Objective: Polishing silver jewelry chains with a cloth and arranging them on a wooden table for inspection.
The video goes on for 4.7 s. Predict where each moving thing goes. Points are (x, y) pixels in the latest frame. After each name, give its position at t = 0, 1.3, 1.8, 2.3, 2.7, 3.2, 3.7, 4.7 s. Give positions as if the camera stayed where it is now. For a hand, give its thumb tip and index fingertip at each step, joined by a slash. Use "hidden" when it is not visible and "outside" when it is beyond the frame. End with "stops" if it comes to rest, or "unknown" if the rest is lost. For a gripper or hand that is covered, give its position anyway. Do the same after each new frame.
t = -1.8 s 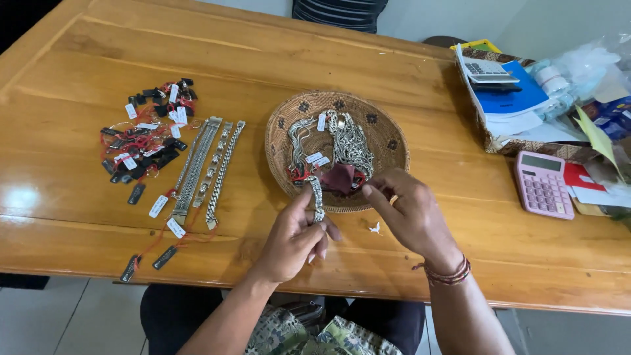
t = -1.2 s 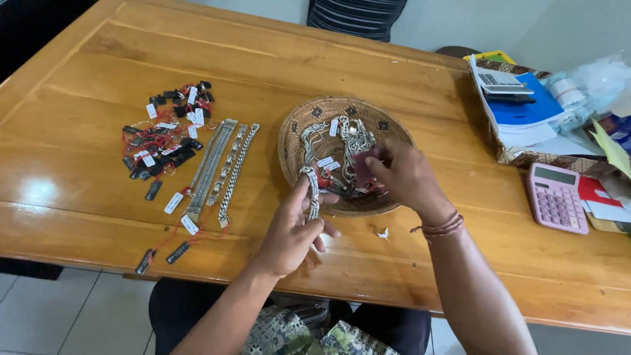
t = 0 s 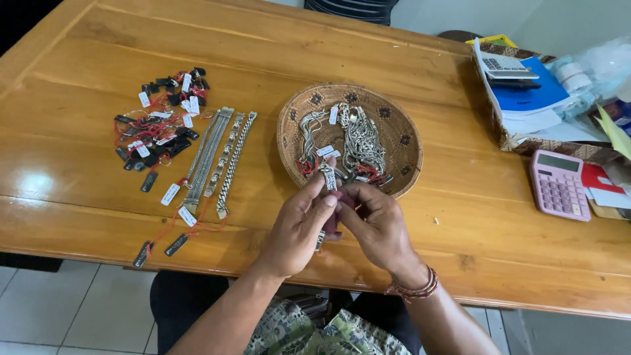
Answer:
maroon polishing cloth: (332, 215) (353, 177) (357, 155) (354, 181) (356, 169) (374, 159) (364, 159) (366, 154)
silver chain bracelet with tags: (328, 192) (352, 179) (358, 145) (350, 143) (346, 143) (352, 140) (346, 133) (352, 127)
left hand: (334, 196)/(342, 168) (348, 151)/(360, 165) (366, 112)/(375, 127) (352, 113)/(364, 115) (342, 120)/(355, 119) (362, 151)/(358, 122) (349, 128)/(352, 111) (359, 131)/(363, 109)
right hand: (334, 206)/(334, 202) (353, 168)/(345, 193) (350, 145)/(347, 161) (351, 164)/(341, 154) (360, 155)/(350, 157) (375, 142)/(372, 138) (356, 161)/(359, 156) (360, 150)/(360, 170)

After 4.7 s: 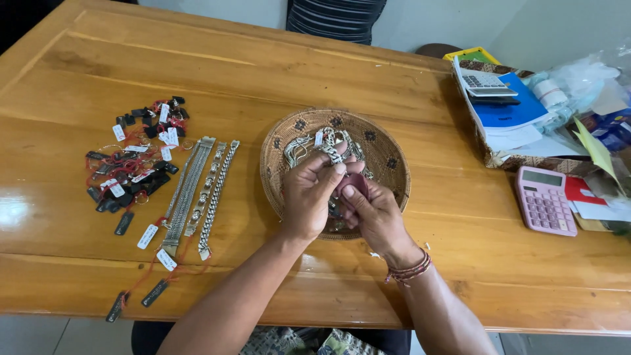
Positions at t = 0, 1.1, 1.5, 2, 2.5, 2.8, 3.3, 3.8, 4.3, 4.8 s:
maroon polishing cloth: (353, 187) (346, 200) (339, 212) (345, 198) (368, 191) (365, 194) (348, 219) (340, 213) (346, 208) (335, 228)
silver chain bracelet with tags: (337, 162) (334, 175) (326, 175) (328, 170) (355, 165) (356, 174) (337, 188) (332, 182) (332, 180) (323, 186)
left hand: (345, 167)/(348, 144) (330, 160)/(340, 145) (319, 153)/(328, 140) (320, 150)/(328, 132) (348, 165)/(369, 158) (347, 171)/(372, 204) (332, 155)/(358, 156) (329, 153)/(358, 159) (330, 156)/(357, 157) (309, 147)/(340, 149)
right hand: (347, 183)/(348, 204) (335, 202)/(335, 211) (331, 209)/(325, 215) (339, 200)/(329, 200) (364, 184)/(352, 186) (366, 182)/(357, 187) (334, 208)/(326, 204) (337, 201)/(329, 207) (347, 190)/(339, 210) (322, 212)/(313, 207)

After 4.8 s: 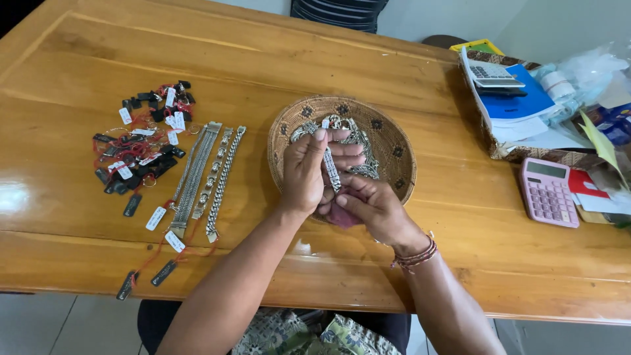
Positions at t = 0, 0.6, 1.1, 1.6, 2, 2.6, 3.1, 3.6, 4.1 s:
maroon polishing cloth: (342, 213) (347, 203) (338, 211) (345, 214) (340, 220) (340, 208) (324, 215) (323, 211) (319, 218)
silver chain bracelet with tags: (331, 171) (334, 167) (330, 168) (324, 162) (311, 163) (297, 157) (306, 159) stops
left hand: (319, 131)/(349, 134) (324, 134)/(352, 135) (318, 134)/(348, 134) (304, 126)/(335, 125) (289, 126)/(324, 116) (272, 114)/(309, 106) (285, 126)/(321, 120) (286, 126)/(323, 121) (278, 123)/(316, 114)
right hand: (329, 197)/(321, 192) (339, 190)/(336, 203) (328, 191)/(327, 205) (332, 203)/(322, 194) (338, 197)/(325, 198) (340, 196)/(340, 190) (323, 193)/(324, 201) (323, 191)/(321, 202) (311, 206)/(311, 200)

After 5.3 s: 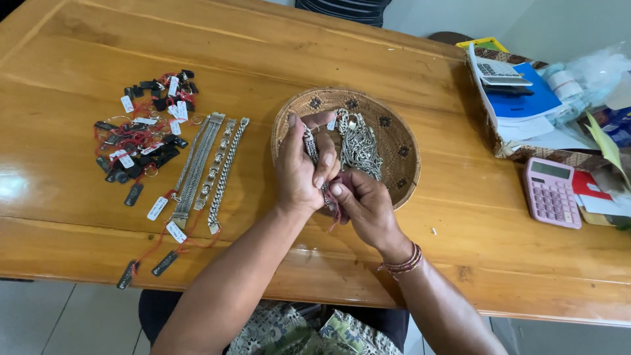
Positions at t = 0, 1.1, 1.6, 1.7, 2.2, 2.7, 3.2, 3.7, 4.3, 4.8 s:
maroon polishing cloth: (340, 202) (337, 209) (334, 210) (334, 212) (329, 198) (339, 197) (337, 196) (341, 189) (348, 188) (349, 190)
silver chain bracelet with tags: (314, 155) (318, 156) (321, 157) (315, 155) (317, 154) (322, 159) (322, 159) (333, 162) (339, 162) (341, 167)
left hand: (293, 117)/(332, 111) (311, 118)/(349, 123) (315, 122)/(353, 127) (307, 117)/(344, 122) (310, 118)/(345, 123) (316, 122)/(353, 130) (313, 119)/(347, 114) (329, 129)/(364, 121) (336, 133)/(370, 127) (339, 137)/(374, 134)
right hand: (335, 187)/(331, 192) (331, 191)/(332, 211) (327, 195)/(331, 209) (320, 201)/(325, 208) (337, 193)/(332, 204) (334, 192)/(331, 202) (319, 199)/(317, 203) (333, 182)/(322, 190) (339, 176)/(330, 187) (331, 189)/(326, 188)

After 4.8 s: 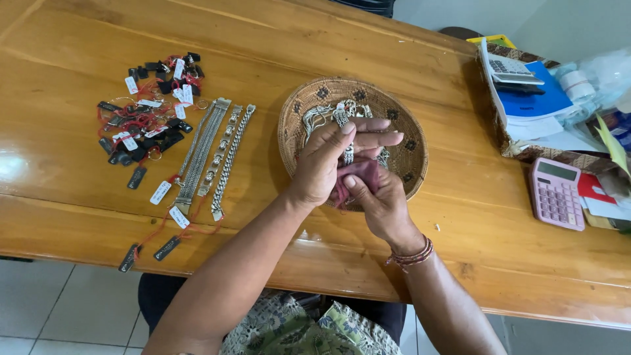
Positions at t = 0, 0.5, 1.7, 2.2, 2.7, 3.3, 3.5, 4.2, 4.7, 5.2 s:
maroon polishing cloth: (356, 180) (356, 177) (366, 174) (370, 177) (367, 176) (369, 179) (382, 177) (374, 177) (398, 166) (405, 161)
silver chain bracelet with tags: (349, 156) (352, 155) (358, 154) (349, 152) (353, 154) (357, 161) (363, 165) (367, 171) (380, 160) (377, 167)
left hand: (349, 125)/(386, 124) (348, 127)/(388, 122) (361, 140)/(390, 167) (337, 121)/(381, 112) (352, 132)/(393, 126) (368, 151)/(400, 163) (371, 153)/(401, 157) (349, 147)/(402, 137) (392, 170)/(398, 115) (393, 193)/(397, 144)
right hand: (338, 178)/(333, 177) (343, 176)/(331, 181) (359, 169)/(351, 189) (363, 167)/(351, 185) (357, 166)/(346, 180) (360, 168)/(353, 184) (371, 164)/(363, 187) (368, 165)/(360, 180) (397, 153)/(385, 159) (398, 152)/(385, 164)

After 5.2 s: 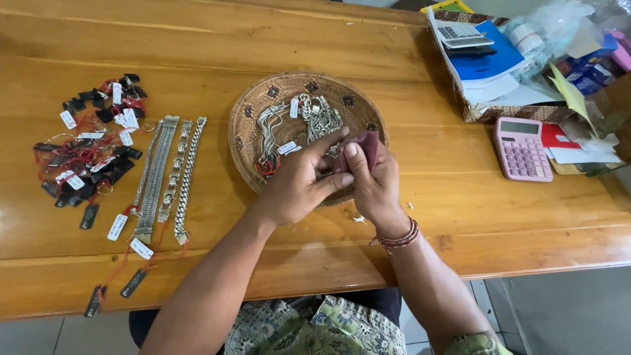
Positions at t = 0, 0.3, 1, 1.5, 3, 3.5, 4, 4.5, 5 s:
maroon polishing cloth: (360, 150) (359, 148) (371, 145) (350, 159) (385, 136) (352, 158) (311, 128) hidden hidden
silver chain bracelet with tags: (333, 161) (330, 160) (339, 157) (327, 161) (333, 155) (279, 116) (232, 150) (197, 164) (204, 167)
left hand: (352, 185)/(349, 134) (344, 178)/(347, 132) (339, 167)/(331, 173) (325, 141)/(336, 162) (328, 149)/(330, 144) (287, 91)/(298, 79) (248, 148)/(242, 98) (193, 229)/(199, 215) (198, 224)/(193, 223)
right hand: (351, 142)/(341, 156) (341, 142)/(337, 157) (360, 127)/(346, 145) (327, 156)/(326, 141) (382, 122)/(362, 127) (336, 155)/(328, 145) (245, 133)/(248, 133) (207, 106)/(210, 104) (210, 121)/(210, 120)

